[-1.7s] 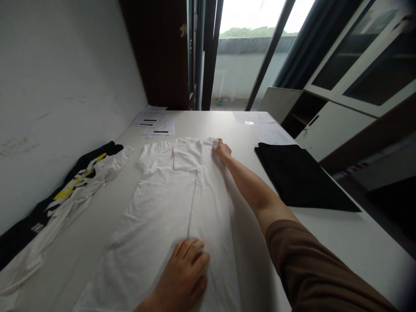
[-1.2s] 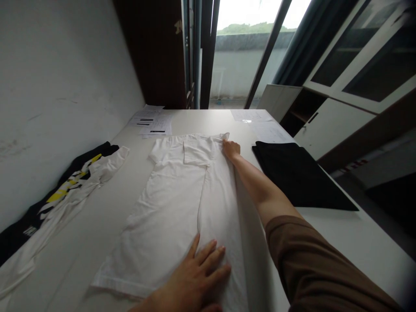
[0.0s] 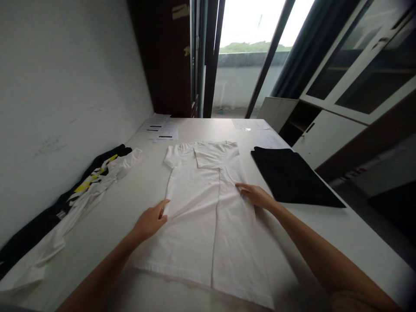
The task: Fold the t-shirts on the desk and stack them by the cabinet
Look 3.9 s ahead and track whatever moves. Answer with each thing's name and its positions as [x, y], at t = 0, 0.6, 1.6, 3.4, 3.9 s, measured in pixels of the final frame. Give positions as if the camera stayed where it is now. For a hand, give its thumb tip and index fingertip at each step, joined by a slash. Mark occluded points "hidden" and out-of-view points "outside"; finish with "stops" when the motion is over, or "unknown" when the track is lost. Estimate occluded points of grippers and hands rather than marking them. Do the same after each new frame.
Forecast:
white t-shirt: [204, 201] [197, 206] [198, 202] [218, 201] [217, 197]
left hand: [165, 216]/[170, 201] [167, 212]/[170, 198] [169, 216]/[173, 198] [230, 255]/[241, 253] [234, 259]/[240, 240]
right hand: [243, 192]/[236, 187] [167, 171]/[165, 164] [184, 155]/[185, 150] [235, 145]/[233, 144] [217, 150]/[217, 149]

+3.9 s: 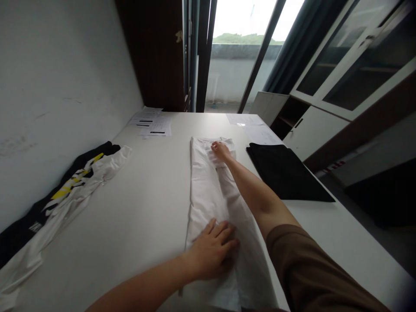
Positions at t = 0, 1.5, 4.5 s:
left hand: [236, 265]/[241, 243] [238, 267]/[242, 238] [245, 288]/[250, 256]
right hand: [213, 147]/[212, 146] [231, 155]/[230, 153] [231, 158]/[230, 150]

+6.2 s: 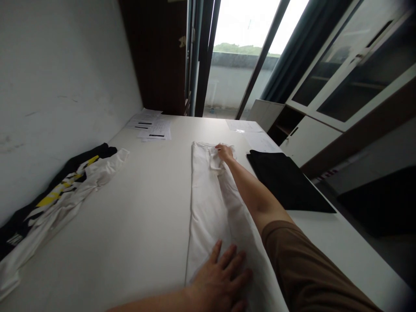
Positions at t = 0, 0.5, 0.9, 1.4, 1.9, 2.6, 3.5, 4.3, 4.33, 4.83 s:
white t-shirt: [217, 204] [218, 204] [219, 207] [219, 206] [218, 205] [211, 203] [223, 217] [231, 234] [232, 235] [228, 228]
left hand: [251, 310]/[255, 273] [253, 310]/[256, 272] [255, 311]/[258, 273] [254, 311]/[257, 272] outside/[255, 274] [246, 306]/[251, 271] [218, 241]/[218, 220] [211, 294]/[214, 262] [211, 294]/[215, 262] [213, 209]/[212, 194]
right hand: [219, 151]/[216, 148] [217, 161]/[217, 155] [222, 163]/[220, 157] [208, 164]/[209, 157] [212, 158]/[216, 153] [187, 152]/[190, 146] [260, 253]/[246, 238] outside outside outside

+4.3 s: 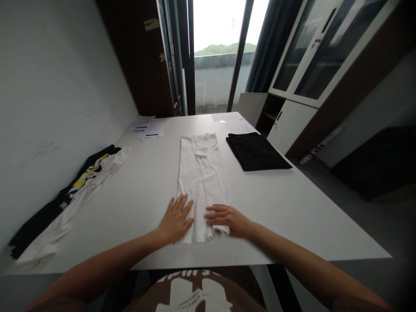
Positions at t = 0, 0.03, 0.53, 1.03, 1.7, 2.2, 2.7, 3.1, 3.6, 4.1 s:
white t-shirt: [202, 180] [202, 181] [202, 179] [202, 180] [202, 181] [199, 188] [195, 215] [194, 196] [195, 187] [195, 185]
left hand: [192, 218]/[194, 200] [192, 218]/[194, 200] [195, 175]/[195, 166] [192, 195]/[195, 183] [173, 240]/[187, 220] [177, 246]/[190, 236] [162, 226]/[169, 230] [175, 168]/[183, 174] [177, 153]/[186, 156] [177, 157]/[179, 157]
right hand: [219, 232]/[207, 226] [218, 231]/[207, 226] [220, 226]/[210, 226] [224, 238]/[214, 233] [226, 217]/[213, 218] [229, 240]/[218, 241] [230, 219]/[225, 231] [209, 165]/[209, 169] [207, 153]/[206, 159] [209, 153]/[211, 157]

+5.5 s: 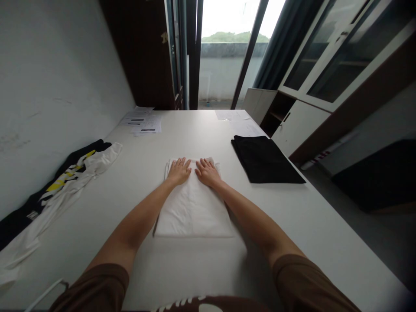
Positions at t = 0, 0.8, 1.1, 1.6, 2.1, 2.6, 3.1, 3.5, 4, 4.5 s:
white t-shirt: [193, 196] [193, 196] [193, 196] [192, 198] [192, 197] [190, 194] [193, 195] [193, 198] [193, 203] [193, 211]
left hand: [191, 169]/[190, 161] [193, 195]/[193, 181] [178, 207]/[177, 190] [184, 239]/[184, 210] [185, 242]/[187, 214] [197, 219]/[195, 196] [180, 189]/[177, 176] [181, 176]/[178, 166] [177, 192]/[178, 180] [173, 247]/[183, 223]
right hand: [196, 170]/[197, 162] [198, 188]/[199, 175] [210, 194]/[213, 180] [207, 226]/[208, 201] [199, 239]/[200, 207] [198, 217]/[199, 196] [207, 190]/[209, 178] [204, 173]/[207, 163] [212, 197]/[213, 181] [226, 259]/[213, 231]

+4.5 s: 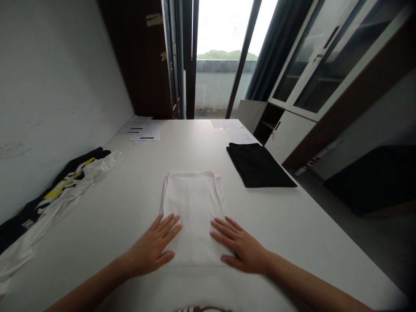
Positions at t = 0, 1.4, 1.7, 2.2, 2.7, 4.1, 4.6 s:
white t-shirt: [192, 215] [192, 215] [192, 214] [192, 210] [193, 217] [195, 223] [198, 219]
left hand: [173, 251]/[183, 226] [153, 267]/[167, 254] [186, 267]/[192, 247] [185, 253]/[186, 250] [149, 259]/[167, 253] [196, 188]/[195, 185] [182, 184]/[184, 182]
right hand: [225, 261]/[212, 234] [226, 258]/[218, 254] [211, 254]/[206, 248] [202, 255]/[199, 249] [235, 266]/[226, 265] [203, 197]/[199, 193] [194, 195]/[196, 188]

